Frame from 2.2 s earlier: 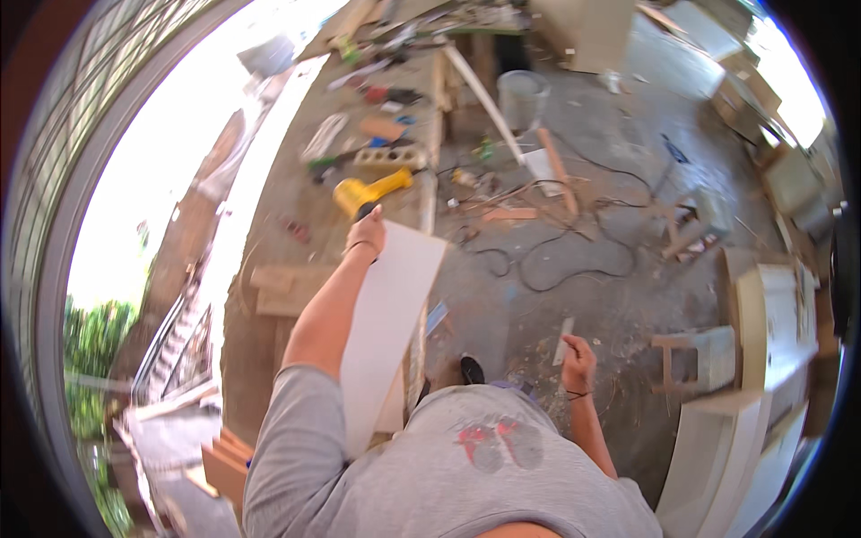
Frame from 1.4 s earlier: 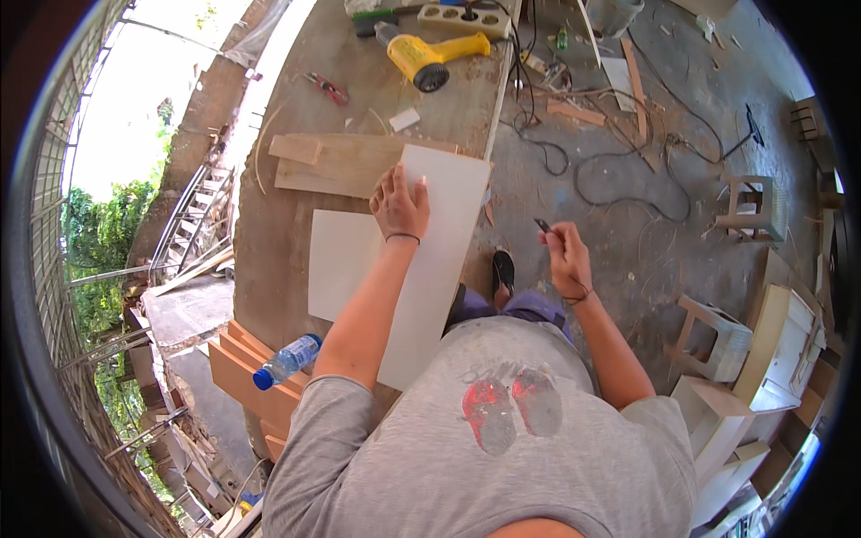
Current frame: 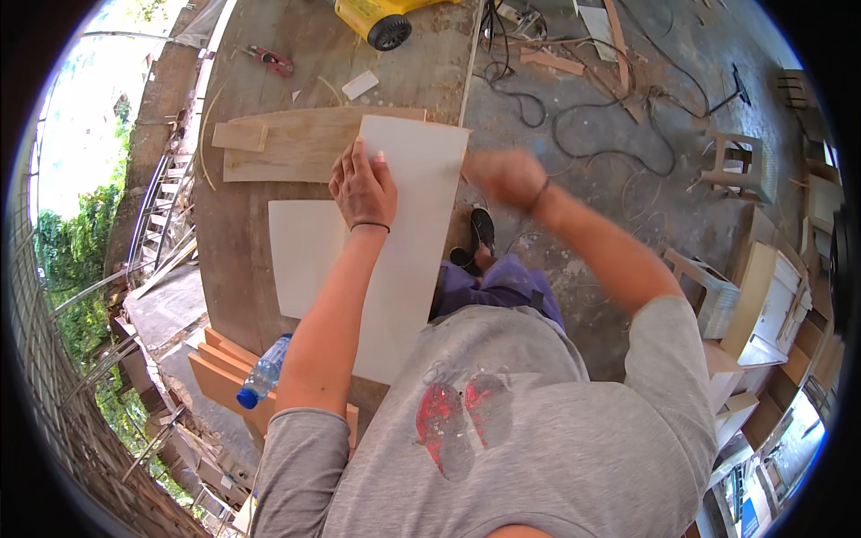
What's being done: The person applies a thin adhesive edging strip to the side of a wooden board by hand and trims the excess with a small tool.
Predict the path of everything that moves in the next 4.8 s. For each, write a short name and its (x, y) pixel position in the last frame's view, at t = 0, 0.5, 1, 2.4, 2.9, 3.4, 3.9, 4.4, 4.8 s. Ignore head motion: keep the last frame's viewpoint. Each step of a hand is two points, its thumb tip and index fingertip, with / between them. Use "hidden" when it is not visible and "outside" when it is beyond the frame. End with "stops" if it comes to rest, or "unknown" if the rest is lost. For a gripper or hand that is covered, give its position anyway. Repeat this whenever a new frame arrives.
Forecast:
small metal trimming blade: hidden (490, 84) (455, 172) (470, 126) (454, 150) (477, 107) (478, 127) (491, 127) (512, 142)
right hand: (478, 170)/(471, 167) (496, 124)/(494, 121) (474, 154)/(468, 146) (480, 141)/(486, 135) (469, 153)/(475, 150) (490, 126)/(491, 123) (466, 137)/(472, 131) (479, 127)/(481, 131) (508, 152)/(504, 150)

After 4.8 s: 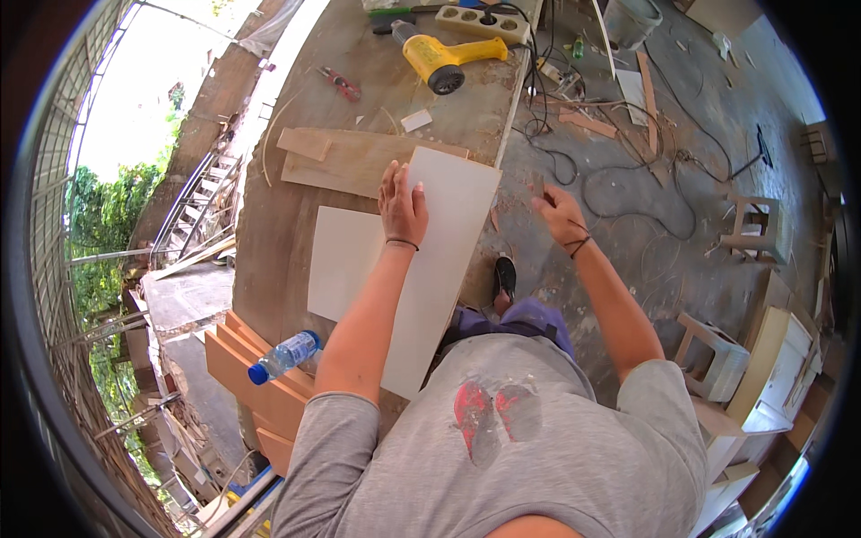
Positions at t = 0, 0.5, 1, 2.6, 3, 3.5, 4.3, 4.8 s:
long white laminated board: (433, 266) (428, 264) (429, 267) (424, 285) (436, 267) stops
small metal trimming blade: (538, 188) (539, 190) (500, 159) (513, 270) (512, 140) (460, 294) (476, 248) (497, 158)
left hand: (419, 186)/(406, 165) (390, 321)/(369, 304) (400, 317)/(382, 297) (415, 331)/(399, 301) (411, 326)/(398, 295) stops
right hand: (534, 196)/(531, 195) (536, 194)/(533, 188) (510, 171)/(500, 160) (512, 285)/(516, 270) (523, 158)/(511, 143) (474, 306)/(456, 294) (486, 263)/(471, 252) (514, 181)/(496, 167)

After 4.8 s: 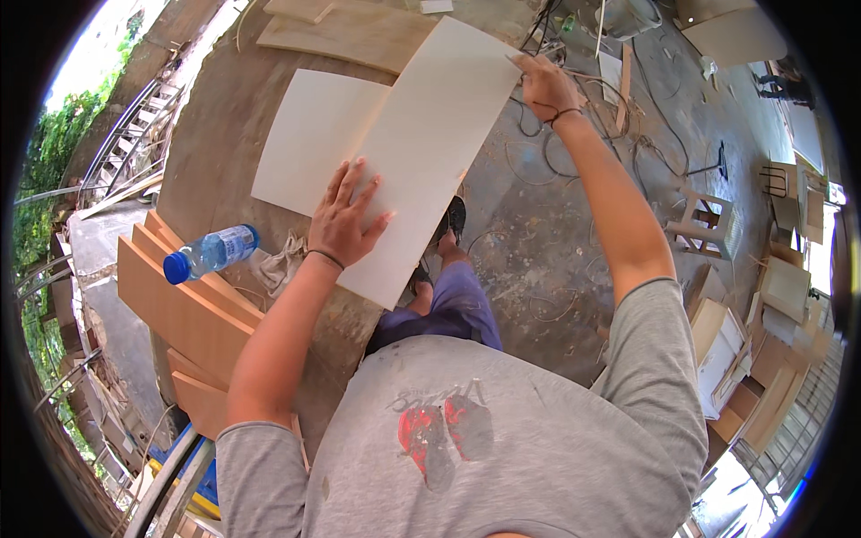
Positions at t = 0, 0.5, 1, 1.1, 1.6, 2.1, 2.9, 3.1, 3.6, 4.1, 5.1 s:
long white laminated board: (425, 153) (425, 157) (420, 160) (417, 164) (409, 171) (403, 170) (406, 170) (406, 167) stops
small metal trimming blade: (513, 59) (484, 116) (446, 169) (472, 131) (465, 186) (392, 300) (396, 289) (417, 255) (420, 248) (420, 235) (395, 289)
left hand: (384, 213)/(377, 177) (385, 213)/(377, 178) (387, 210)/(379, 174) (388, 209)/(379, 173) (389, 267)/(381, 218) (396, 306)/(384, 244) (399, 298)/(386, 241) (400, 300)/(387, 241) (402, 297)/(387, 240) (403, 296)/(388, 241) (406, 288)/(388, 237)
right hand: (525, 85)/(509, 68) (492, 146)/(473, 132) (458, 202)/(439, 189) (474, 173)/(460, 156) (468, 210)/(459, 190) (418, 302)/(401, 290) (418, 287)/(401, 277) (428, 277)/(412, 262) (433, 268)/(417, 254) (431, 267)/(419, 253) (417, 300)/(401, 288)

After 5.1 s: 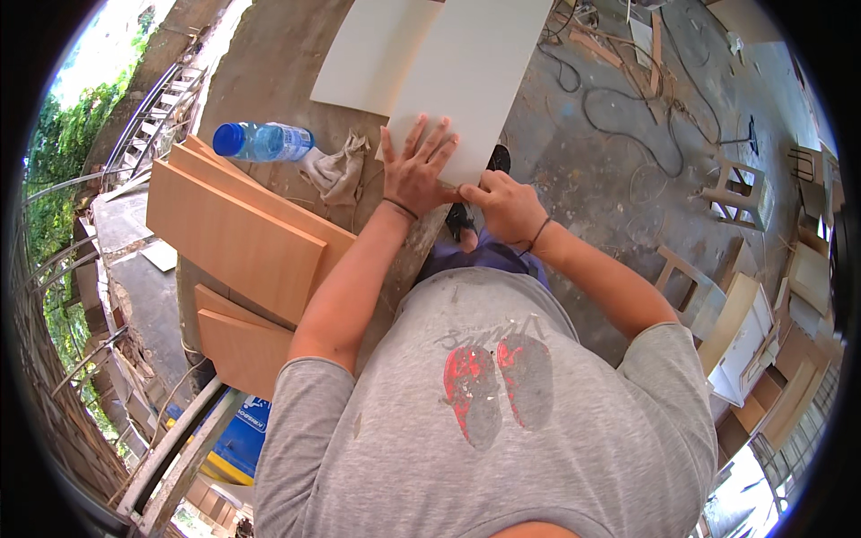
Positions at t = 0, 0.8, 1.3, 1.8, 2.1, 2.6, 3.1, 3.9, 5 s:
long white laminated board: (470, 67) (469, 67) (469, 67) (468, 67) (468, 67) (469, 66) (470, 61) (471, 56) (448, 41)
small metal trimming blade: (461, 190) (477, 175) (465, 186) (499, 126) (524, 55) (528, 23) (515, 24) (517, 51) (484, 17)
right hand: (484, 203)/(468, 189) (492, 197)/(476, 182) (483, 203)/(472, 186) (511, 140)/(494, 128) (537, 82)/(516, 68) (540, 47)/(519, 30) (535, 50)/(514, 38) (533, 65)/(514, 54) (498, 32)/(476, 19)

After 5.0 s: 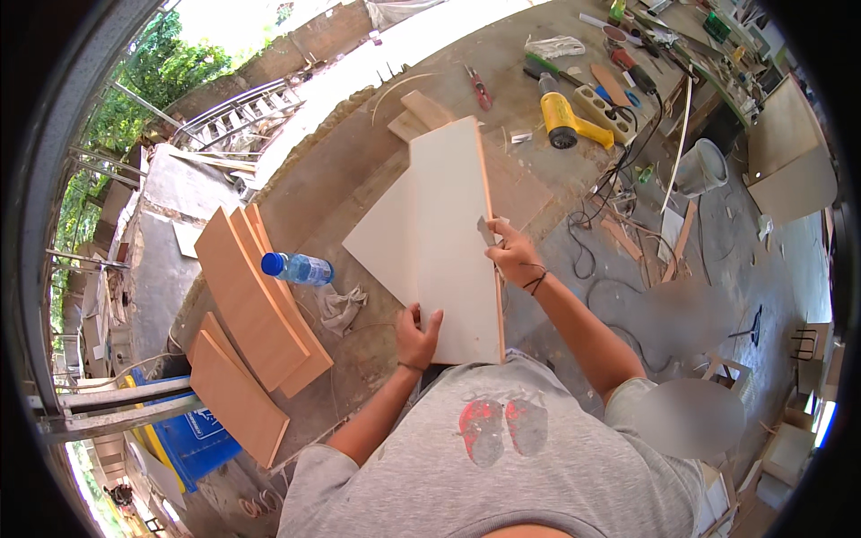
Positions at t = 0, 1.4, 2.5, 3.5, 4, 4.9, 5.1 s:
small metal trimming blade: (486, 231) (567, 322) (573, 253) (505, 311) (512, 302) (524, 286) (561, 251)
left hand: (441, 313)/(421, 305) (517, 294)/(531, 281) (506, 250)/(509, 239) stops
right hand: (489, 250)/(481, 229) (566, 335)/(569, 327) (561, 283)/(560, 276) (531, 309)/(528, 304) (546, 289)/(546, 289) (548, 286)/(543, 281) (555, 279)/(552, 276)

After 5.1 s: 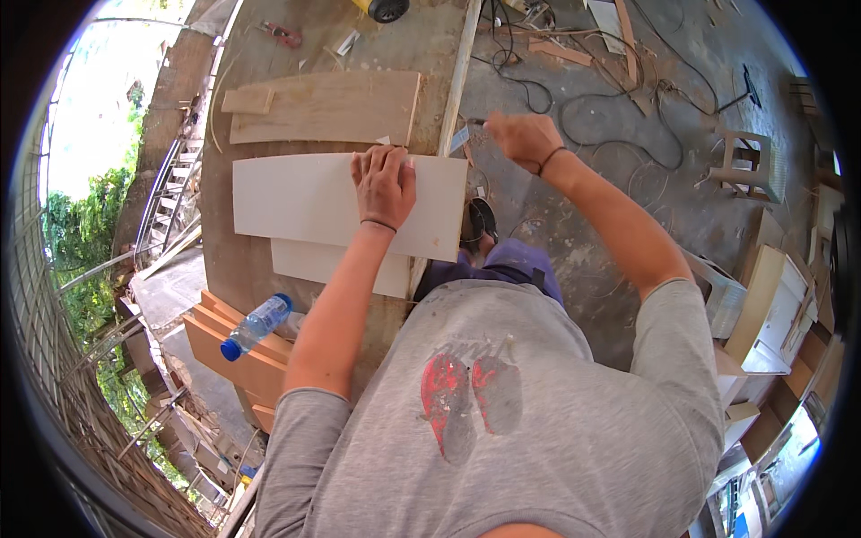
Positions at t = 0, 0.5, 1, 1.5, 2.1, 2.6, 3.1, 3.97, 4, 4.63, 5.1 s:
small metal trimming blade: (476, 122) (469, 159) (461, 197) (454, 236) (484, 198) (507, 169) (509, 181) (458, 160) (459, 175) (443, 303) (444, 309)
right hand: (489, 157)/(485, 155) (487, 171)/(483, 165) (480, 189)/(474, 185) (472, 229)/(469, 220) (477, 214)/(467, 206) (512, 180)/(510, 171) (506, 183)/(502, 172) (477, 187)/(458, 178) (474, 207)/(456, 199) (468, 281)/(454, 278) (468, 289)/(450, 287)

